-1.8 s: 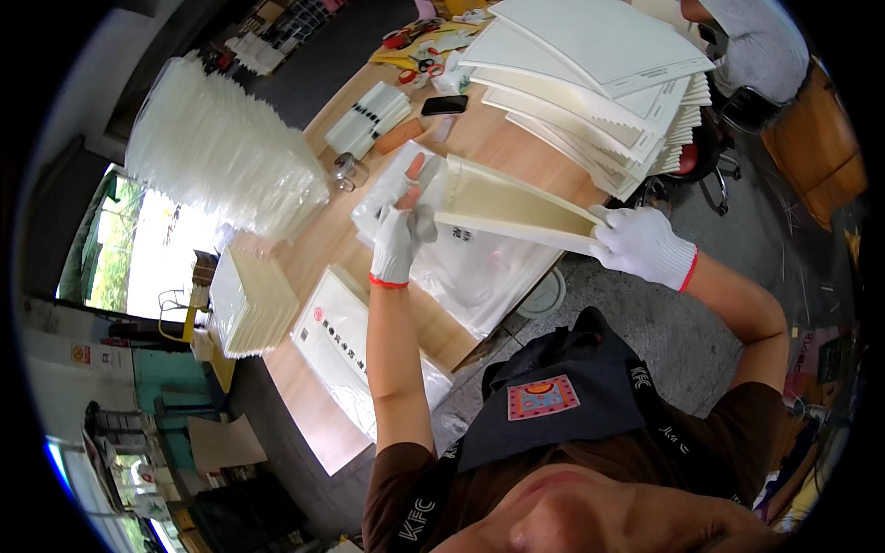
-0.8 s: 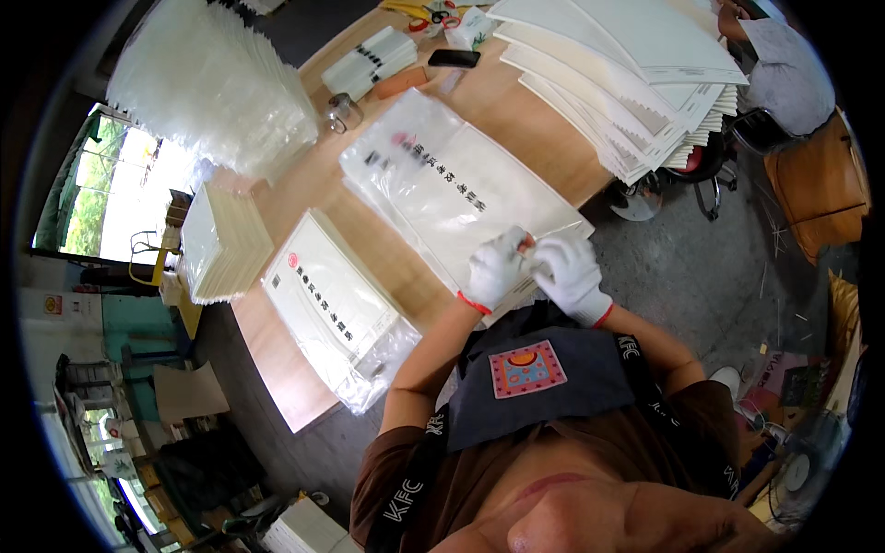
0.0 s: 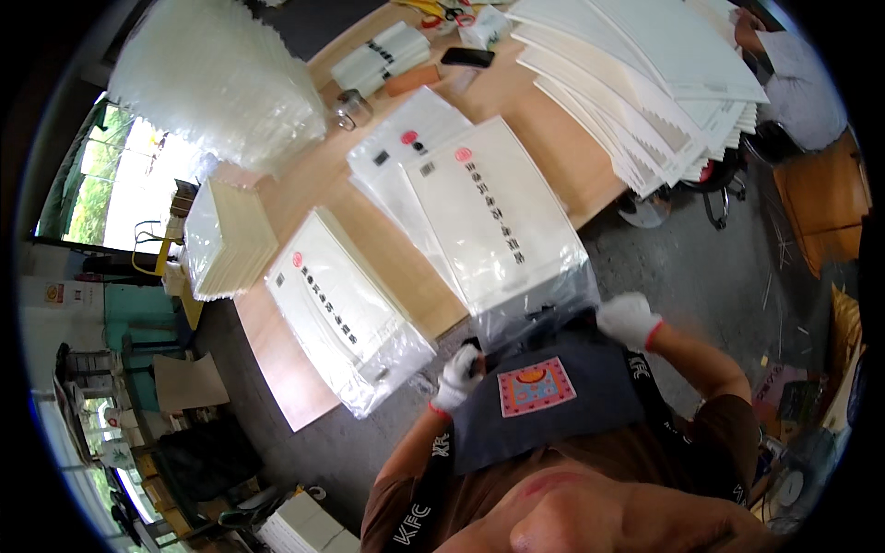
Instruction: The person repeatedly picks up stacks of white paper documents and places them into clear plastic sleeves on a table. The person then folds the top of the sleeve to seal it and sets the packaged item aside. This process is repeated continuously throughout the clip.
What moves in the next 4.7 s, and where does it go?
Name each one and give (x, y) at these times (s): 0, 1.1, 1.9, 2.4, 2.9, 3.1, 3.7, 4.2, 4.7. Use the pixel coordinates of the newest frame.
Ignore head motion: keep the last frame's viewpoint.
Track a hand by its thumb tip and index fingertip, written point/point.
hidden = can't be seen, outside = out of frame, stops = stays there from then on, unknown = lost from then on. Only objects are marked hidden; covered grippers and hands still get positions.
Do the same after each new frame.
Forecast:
stack of white paper sheets: (491, 212) (332, 291) stops
clear printed plastic sleeve: (495, 228) (342, 305) stops
stack of white paper sheets: (678, 44) (678, 44) (678, 44) (678, 44) (691, 36) (685, 34) (647, 149) (619, 137) (600, 232)
clear printed plastic sleeve: (401, 152) (401, 152) (479, 198) (563, 217) (521, 177) (523, 171) (503, 235) (538, 230) (441, 214)
left hand: (479, 361)/(473, 357) (371, 340)/(354, 330) (428, 177)/(431, 167) (565, 276)/(576, 263) (527, 149)/(534, 136) (557, 133)/(560, 122) (503, 118)/(524, 123) (515, 181)/(518, 150) (420, 174)/(429, 136)
right hand: (610, 316)/(614, 316) (453, 349)/(453, 346) (505, 209)/(505, 202) (500, 239)/(502, 229) (661, 97)/(661, 63) (650, 88)/(650, 66) (698, 159)/(700, 128) (632, 214)/(637, 199) (618, 252)/(627, 247)

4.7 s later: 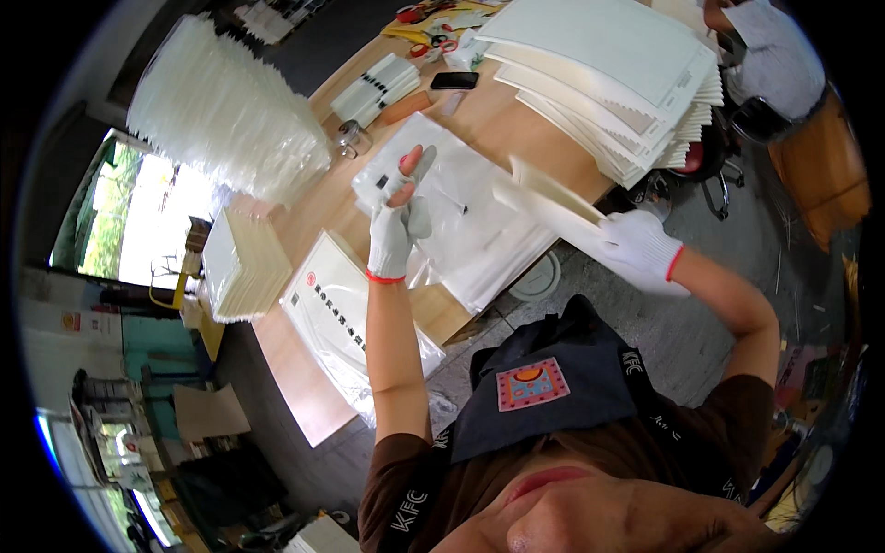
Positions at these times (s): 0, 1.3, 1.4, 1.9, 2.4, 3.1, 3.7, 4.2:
stack of white paper sheets: (581, 221) (475, 196) (484, 225) (481, 243) (497, 252) (486, 224) (425, 242) (335, 314)
clear printed plastic sleeve: (429, 214) (449, 187) (442, 201) (451, 198) (501, 263) (493, 239) (431, 255) (343, 326)
left hand: (410, 184)/(417, 152) (527, 237)/(544, 222) (493, 252)/(499, 240) (440, 272)/(434, 273) (482, 380)/(475, 381) (473, 379)/(466, 380) (428, 331)/(430, 332) (359, 387)/(340, 380)
right hand: (606, 241)/(615, 236) (494, 235)/(494, 224) (515, 265)/(507, 240) (535, 212)/(543, 208) (606, 333)/(613, 334) (555, 243)/(549, 244) (513, 284)/(499, 278) (402, 340)/(405, 339)

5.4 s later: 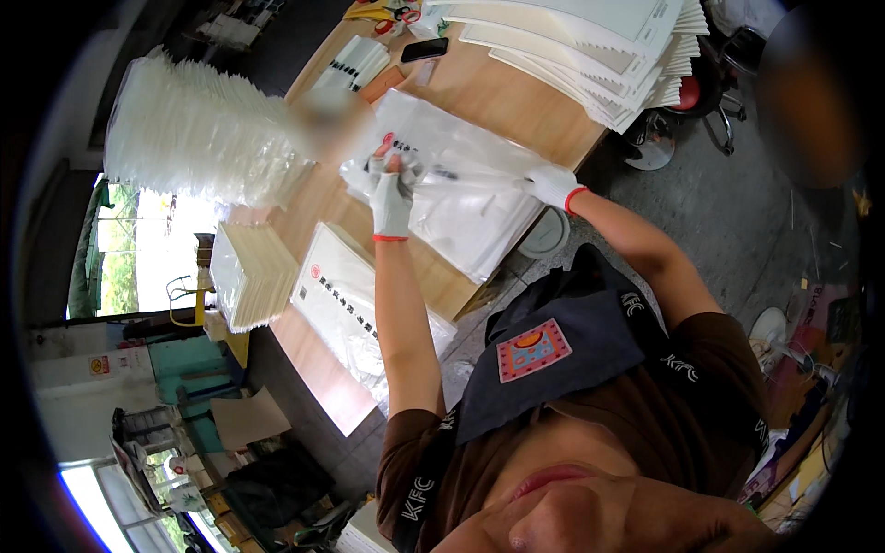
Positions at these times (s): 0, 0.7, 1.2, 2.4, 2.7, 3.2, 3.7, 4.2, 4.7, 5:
stack of white paper sheets: (581, 17) (581, 17) (605, 8) (475, 196) (515, 184) (468, 195) (467, 221) (473, 200) (433, 242) (325, 304)
clear printed plastic sleeve: (449, 180) (470, 163) (517, 166) (401, 206) (440, 158) (428, 185) (463, 220) (478, 211) (438, 253) (333, 317)
left hand: (397, 156)/(390, 145) (496, 161)/(496, 153) (511, 45)/(536, 46) (519, 224)/(522, 182) (506, 252)/(509, 238) (513, 222)/(515, 207) (474, 308)/(472, 312) (500, 342)/(491, 334) (445, 309)/(433, 301) (339, 369)/(331, 365)
right hand: (517, 185)/(527, 181) (609, 122)/(599, 110) (592, 120)/(582, 97) (570, 198)/(571, 182) (549, 168)/(531, 160) (536, 245)/(523, 221) (585, 246)/(596, 242) (613, 262)/(622, 265) (549, 246)/(549, 255) (401, 283)/(417, 285)

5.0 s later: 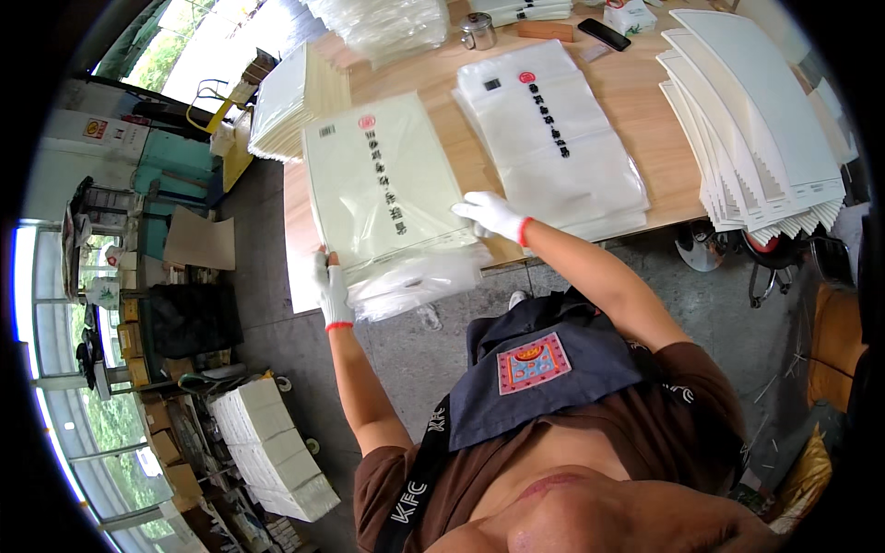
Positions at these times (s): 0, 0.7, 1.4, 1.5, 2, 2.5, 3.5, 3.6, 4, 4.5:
stack of white paper sheets: (383, 182) (419, 184) stops
clear printed plastic sleeve: (389, 200) (423, 200) stops
stack of white paper sheets: (761, 97) (761, 97) (761, 97) (761, 97) (761, 97) (792, 111) (709, 162) (673, 171) (663, 220) (612, 183)
clear printed plastic sleeve: (553, 138) (553, 138) (565, 152) (567, 151) (596, 135) (635, 139) (622, 174) (579, 124) (592, 138) (583, 143)
left hand: (339, 252)/(332, 243) (557, 205)/(555, 187) (549, 107)/(547, 98) (561, 119)/(564, 109) (617, 194)/(628, 183) (697, 147)/(697, 136) (619, 116)/(628, 104) (574, 73)/(600, 74) (605, 230)/(617, 204) (631, 218)/(646, 213)
right hand: (455, 209)/(467, 220) (548, 281)/(549, 285) (603, 197)/(607, 189) (604, 199)/(597, 198) (621, 204)/(614, 194) (794, 194)/(795, 171) (704, 238)/(712, 229) (700, 255)/(709, 245) (668, 244)/(673, 241) (604, 221)/(610, 204)

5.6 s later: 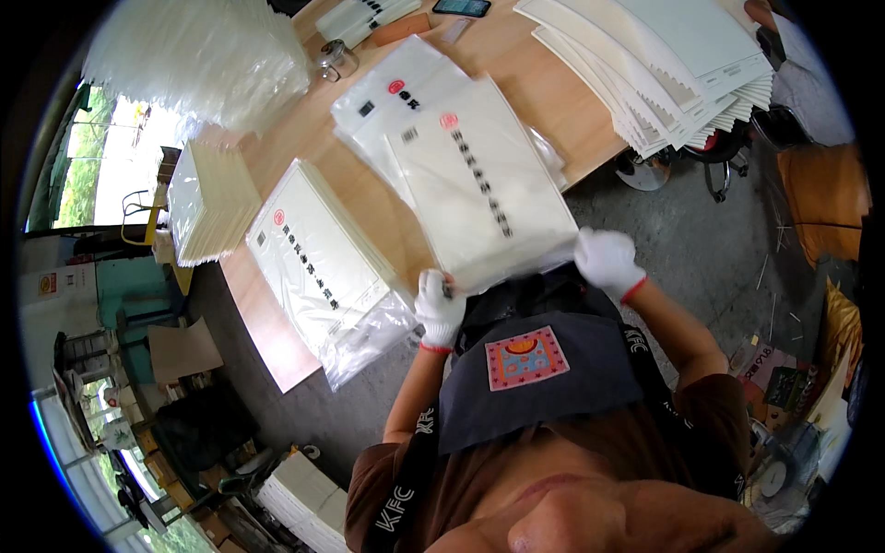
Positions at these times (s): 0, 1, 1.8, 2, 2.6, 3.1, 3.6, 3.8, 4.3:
stack of white paper sheets: (480, 187) (312, 258) stops
clear printed plastic sleeve: (481, 194) (322, 273) stops
stack of white paper sheets: (684, 39) (684, 39) (684, 39) (684, 39) (684, 39) (687, 5) (621, 116) (625, 94) (536, 201)
clear printed plastic sleeve: (387, 111) (387, 111) (464, 146) (465, 154) (535, 144) (523, 125) (495, 213) (553, 194) (464, 197)
left hand: (452, 285)/(448, 282) (319, 358)/(309, 359) (476, 164)/(475, 165) (403, 114)/(407, 115) (555, 181)/(563, 167) (577, 91)/(575, 82) (526, 101)/(535, 70) (597, 226)/(602, 149) (500, 181)/(516, 142)
right hand: (580, 246)/(589, 253) (378, 282)/(391, 280) (490, 171)/(492, 175) (504, 174)/(513, 174) (520, 172)/(513, 166) (714, 90)/(707, 68) (681, 157)/(675, 113) (594, 156)/(605, 130) (592, 223)/(600, 212)

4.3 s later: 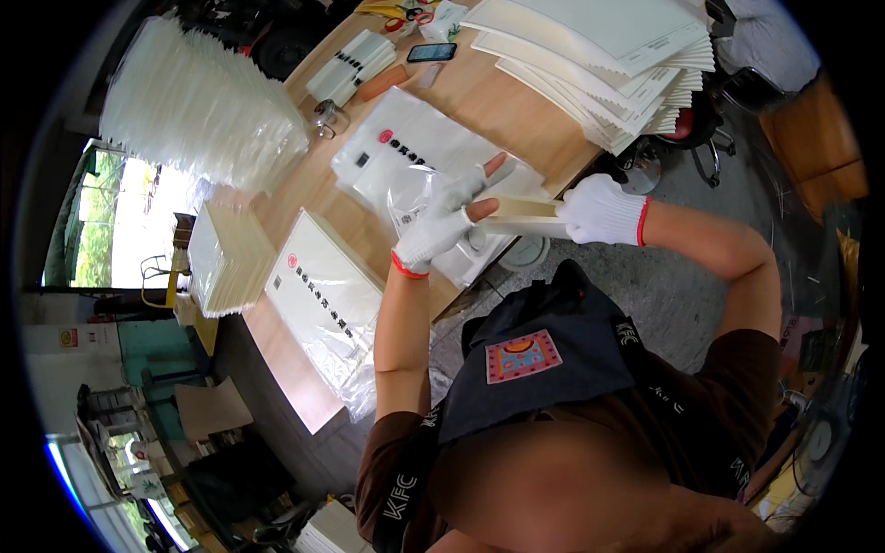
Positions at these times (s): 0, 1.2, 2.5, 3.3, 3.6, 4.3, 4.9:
stack of white paper sheets: (519, 214) (460, 198) (469, 239) (465, 216) (455, 222) (325, 296) (329, 290)
clear printed plastic sleeve: (436, 207) (423, 189) (472, 247) (472, 231) (460, 235) (336, 309) (338, 301)
clear printed plastic sleeve: (415, 159) (415, 159) (415, 159) (415, 159) (415, 159) (415, 159) (436, 178)
left hand: (480, 200)/(489, 164) (506, 216)/(513, 205) (472, 340)/(465, 348) (464, 352)/(464, 350) (445, 305)/(441, 297) (344, 380)/(325, 373) (483, 214)/(480, 209)
right hand: (577, 226)/(583, 216) (477, 216)/(475, 194) (582, 292)/(590, 282) (560, 272)/(557, 274) (547, 245)/(539, 247) (383, 305)/(389, 285) (495, 300)/(496, 293)

